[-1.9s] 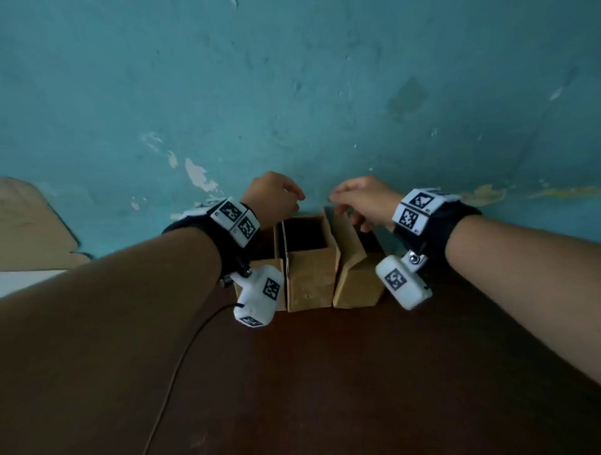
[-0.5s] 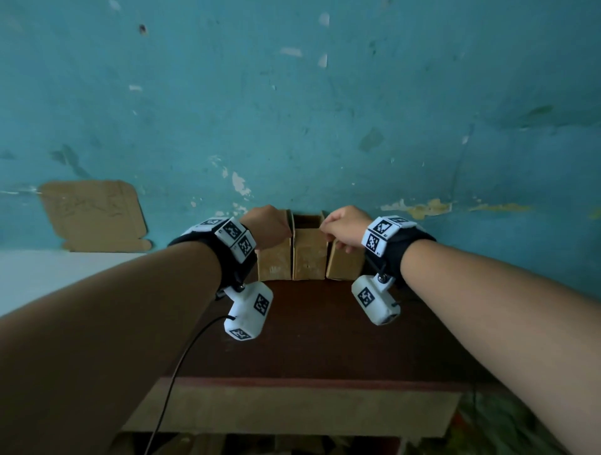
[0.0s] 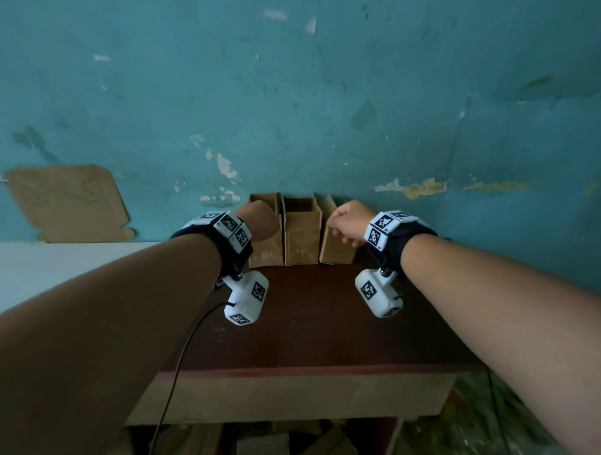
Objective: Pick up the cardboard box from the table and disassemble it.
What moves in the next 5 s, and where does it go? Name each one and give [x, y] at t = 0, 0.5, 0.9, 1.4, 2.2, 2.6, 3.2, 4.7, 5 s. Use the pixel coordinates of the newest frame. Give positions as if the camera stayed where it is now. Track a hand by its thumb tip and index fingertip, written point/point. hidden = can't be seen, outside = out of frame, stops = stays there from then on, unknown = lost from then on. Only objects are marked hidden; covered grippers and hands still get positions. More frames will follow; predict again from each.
brown cardboard box: [268, 236] [268, 236] [267, 232] [260, 227] [296, 215] [298, 219] stops
left hand: [275, 220]/[272, 228] [248, 244]/[247, 242] [251, 235]/[258, 209] [237, 212]/[238, 203] [253, 201]/[245, 180] [257, 233]/[262, 236] [253, 232]/[257, 226] [236, 237]/[242, 239] [239, 240]/[246, 241]
right hand: [330, 221]/[329, 229] [305, 229]/[301, 238] [324, 230]/[323, 239] [296, 236]/[297, 241] [283, 225]/[334, 191] [312, 196]/[321, 218] [311, 193]/[317, 201] [321, 198]/[323, 210] [320, 199]/[322, 210]

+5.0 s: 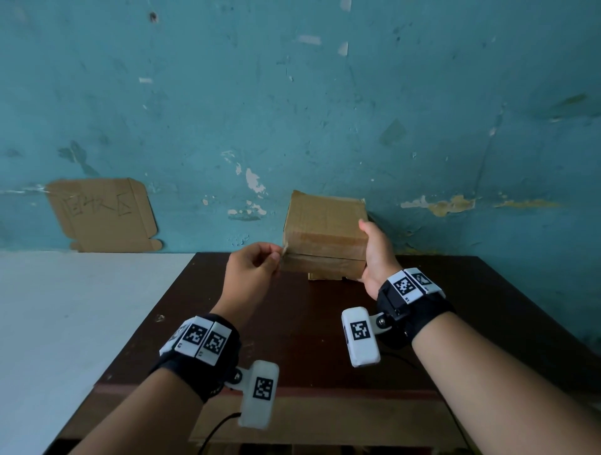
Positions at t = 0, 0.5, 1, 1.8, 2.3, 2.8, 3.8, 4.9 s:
brown cardboard box: [325, 235] [323, 238] [319, 234] [308, 228] [326, 231] [316, 234] [293, 242] [304, 253]
strip of clear packing tape: [323, 256] [320, 257] [311, 256] [317, 263] [306, 257] [301, 260] [297, 269] [312, 294]
left hand: [274, 255]/[281, 256] [276, 251]/[283, 251] [270, 245]/[277, 246] [303, 260]/[315, 258] [262, 243]/[275, 243] [261, 230]/[266, 238] [269, 238]/[275, 250] [288, 259]/[268, 264]
right hand: [357, 215]/[354, 226] [353, 221]/[352, 235] [351, 225]/[346, 231] [339, 228]/[331, 233] [358, 219]/[345, 229] [356, 218]/[349, 235] [322, 241]/[325, 268] [328, 290]/[320, 288]

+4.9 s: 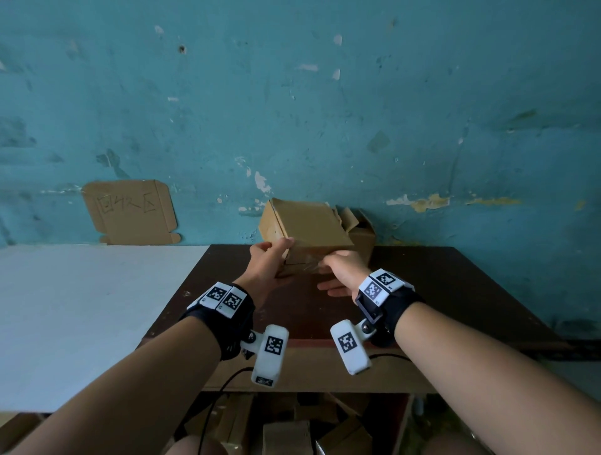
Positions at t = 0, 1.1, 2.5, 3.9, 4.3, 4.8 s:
brown cardboard box: [305, 235] [281, 247] [283, 258] [313, 249] [311, 243] [312, 238]
strip of clear packing tape: [312, 265] [339, 257] [392, 306] hidden hidden hidden
left hand: [293, 238]/[277, 245] [256, 242]/[263, 254] [255, 253]/[264, 262] [270, 251]/[283, 257] [300, 254]/[277, 249] [294, 247]/[274, 240]
right hand: [324, 262]/[318, 262] [366, 253]/[361, 258] [403, 305]/[391, 292] [329, 257]/[334, 248] [314, 253]/[339, 247] [326, 245]/[344, 241]

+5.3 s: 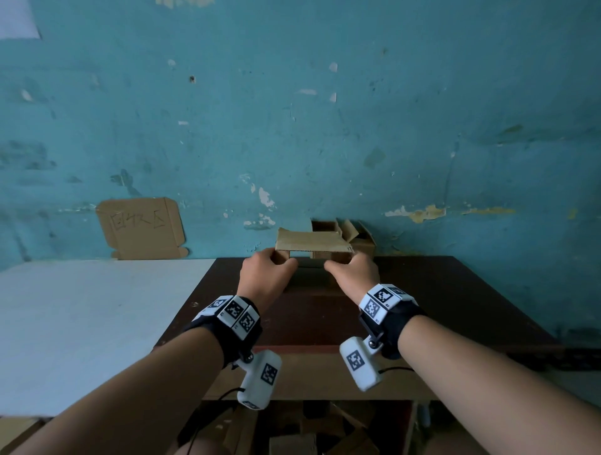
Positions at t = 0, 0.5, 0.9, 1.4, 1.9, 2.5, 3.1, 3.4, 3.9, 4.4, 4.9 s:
brown cardboard box: [313, 255] [311, 267] [312, 267] [310, 264] [310, 266] [304, 275] [317, 267] [313, 289] [298, 280] [254, 278] [139, 286]
left hand: [292, 260]/[288, 270] [278, 266]/[275, 278] [276, 257]/[273, 271] [269, 243]/[283, 257] [286, 264]/[262, 257] [273, 273]/[266, 275] [280, 279]/[279, 277] [268, 283]/[269, 279] [273, 281]/[273, 287] [232, 285]/[225, 283] [122, 302]/[118, 293]
right hand: [326, 263]/[335, 262] [337, 268]/[336, 271] [342, 267]/[339, 270] [327, 255]/[336, 252] [351, 273]/[343, 267] [338, 278]/[340, 277] [345, 269]/[349, 274] [354, 269]/[356, 277] [342, 287]/[340, 283] [289, 291]/[289, 275] [188, 293]/[191, 287]

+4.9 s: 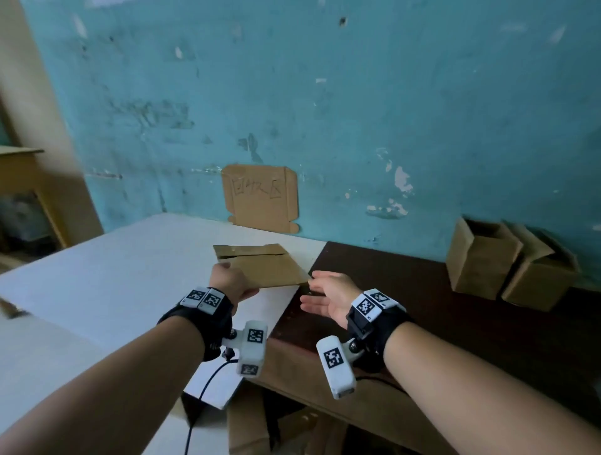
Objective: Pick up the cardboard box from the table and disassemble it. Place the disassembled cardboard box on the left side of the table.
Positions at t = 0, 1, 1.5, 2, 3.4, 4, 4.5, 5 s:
brown cardboard box: [260, 265] [245, 239] [249, 240] stops
brown cardboard box: [482, 259] [482, 259] [482, 259] [482, 259] [443, 239] [459, 239] [458, 257] [461, 260]
left hand: [241, 278]/[237, 266] [256, 254]/[256, 251] unknown
right hand: [310, 286]/[311, 277] [264, 241]/[266, 244] [271, 241]/[276, 242] [387, 245]/[384, 243] [535, 225]/[534, 224] [580, 230]/[540, 248] [555, 278]/[548, 272] [554, 284]/[555, 280]

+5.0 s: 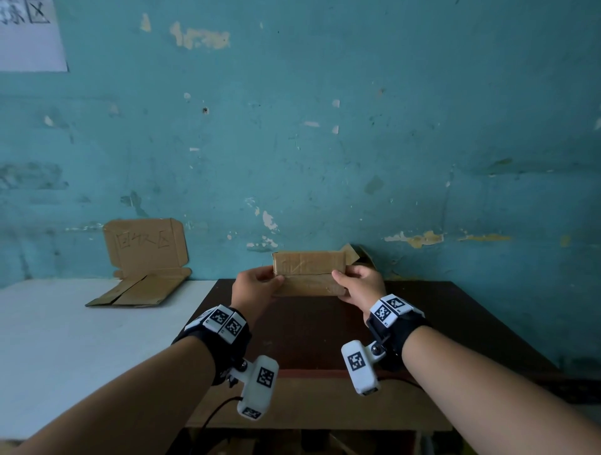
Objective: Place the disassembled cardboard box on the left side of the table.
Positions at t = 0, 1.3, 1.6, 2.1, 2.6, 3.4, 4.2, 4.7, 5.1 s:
brown cardboard box: [309, 273] [302, 275] [314, 284] [320, 265] [319, 263] [331, 270] [333, 280] [327, 281] [321, 281]
left hand: [281, 277]/[280, 269] [272, 274]/[274, 275] [276, 275]/[280, 267] [310, 278]/[306, 259] [340, 302]/[319, 267] [330, 299]/[317, 281] [320, 299]/[317, 304] [304, 281]/[301, 283] [304, 280]/[296, 285]
right hand: [333, 274]/[337, 272] [347, 268]/[339, 272] [339, 260]/[329, 280] [344, 262]/[328, 276] [335, 267]/[321, 278] [331, 271]/[342, 287] [342, 279]/[343, 293] [344, 277]/[342, 290] [330, 274]/[339, 277]

